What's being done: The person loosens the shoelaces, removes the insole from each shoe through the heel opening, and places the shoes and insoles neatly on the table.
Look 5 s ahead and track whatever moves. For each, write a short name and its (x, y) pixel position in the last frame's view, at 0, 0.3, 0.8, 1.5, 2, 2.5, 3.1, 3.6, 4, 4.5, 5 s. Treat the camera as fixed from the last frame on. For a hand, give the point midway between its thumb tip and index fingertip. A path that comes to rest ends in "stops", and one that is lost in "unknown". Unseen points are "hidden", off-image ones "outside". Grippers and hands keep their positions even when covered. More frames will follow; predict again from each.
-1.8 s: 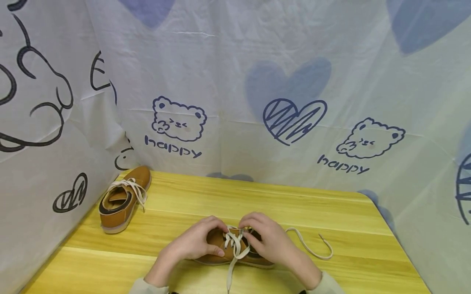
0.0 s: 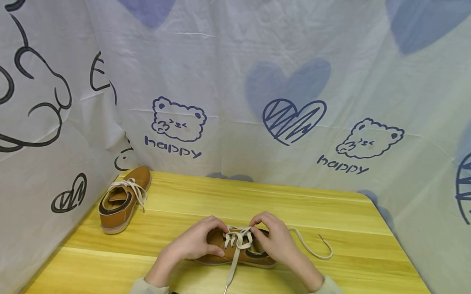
right hand: (248, 223) (245, 224) (240, 231) (242, 230) (245, 226) (250, 222) (253, 221) (245, 225) (242, 230) (243, 230) (248, 224)

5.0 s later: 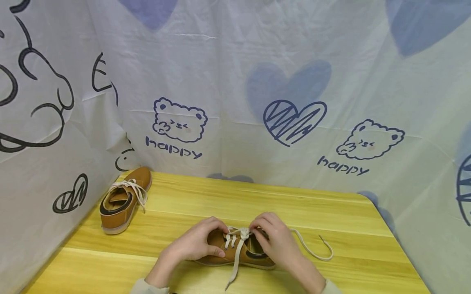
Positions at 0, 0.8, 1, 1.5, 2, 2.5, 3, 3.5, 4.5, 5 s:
right hand: (248, 225) (260, 218) (259, 220) (249, 222) (247, 228) (250, 226) (253, 225) (258, 221) (266, 217) (259, 217)

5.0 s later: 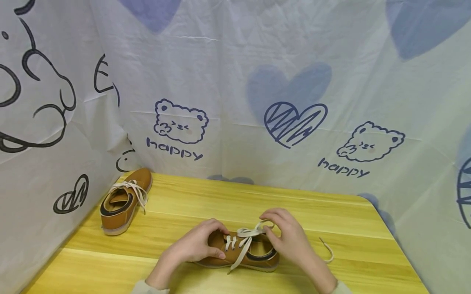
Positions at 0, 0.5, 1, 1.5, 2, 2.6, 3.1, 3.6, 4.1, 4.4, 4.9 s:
right hand: (259, 219) (253, 226) (255, 224) (261, 221) (266, 221) (275, 219) (278, 221) (268, 221) (257, 229) (257, 229) (261, 226)

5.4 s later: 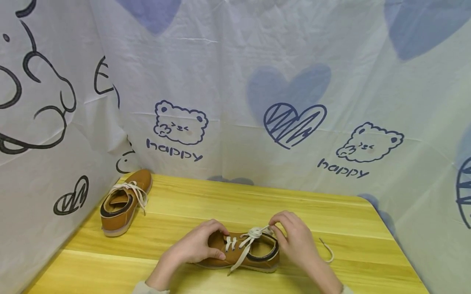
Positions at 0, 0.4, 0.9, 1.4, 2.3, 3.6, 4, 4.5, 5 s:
right hand: (267, 222) (272, 219) (278, 216) (273, 221) (250, 232) (265, 226) (270, 225) (262, 222) (269, 222)

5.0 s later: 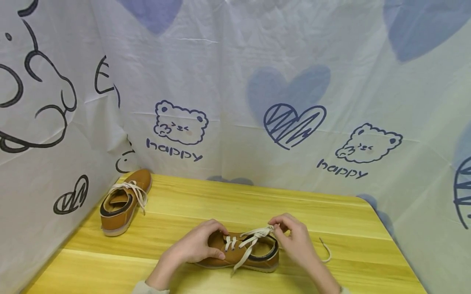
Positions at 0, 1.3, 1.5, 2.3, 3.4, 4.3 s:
white shoelace: (260, 233) (260, 234) (262, 233) (267, 233) (279, 235) (288, 236)
right hand: (269, 222) (265, 226) (268, 220) (273, 215) (283, 215) (311, 210)

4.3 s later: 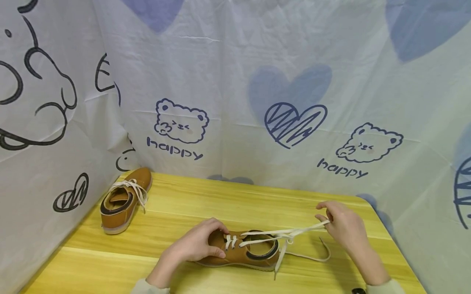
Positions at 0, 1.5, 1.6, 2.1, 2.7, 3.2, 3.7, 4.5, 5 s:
brown leather shoe: hidden (238, 251) (238, 251) (238, 251) (239, 251) (234, 249) (239, 243) (243, 235) (240, 236)
white shoelace: (288, 235) (288, 242) (291, 241) (291, 242) (284, 242) (268, 240) (280, 250) (253, 254) (249, 255)
right hand: (311, 209) (305, 236) (312, 232) (337, 229) (294, 223) (257, 226) (260, 229) (250, 234) (246, 229)

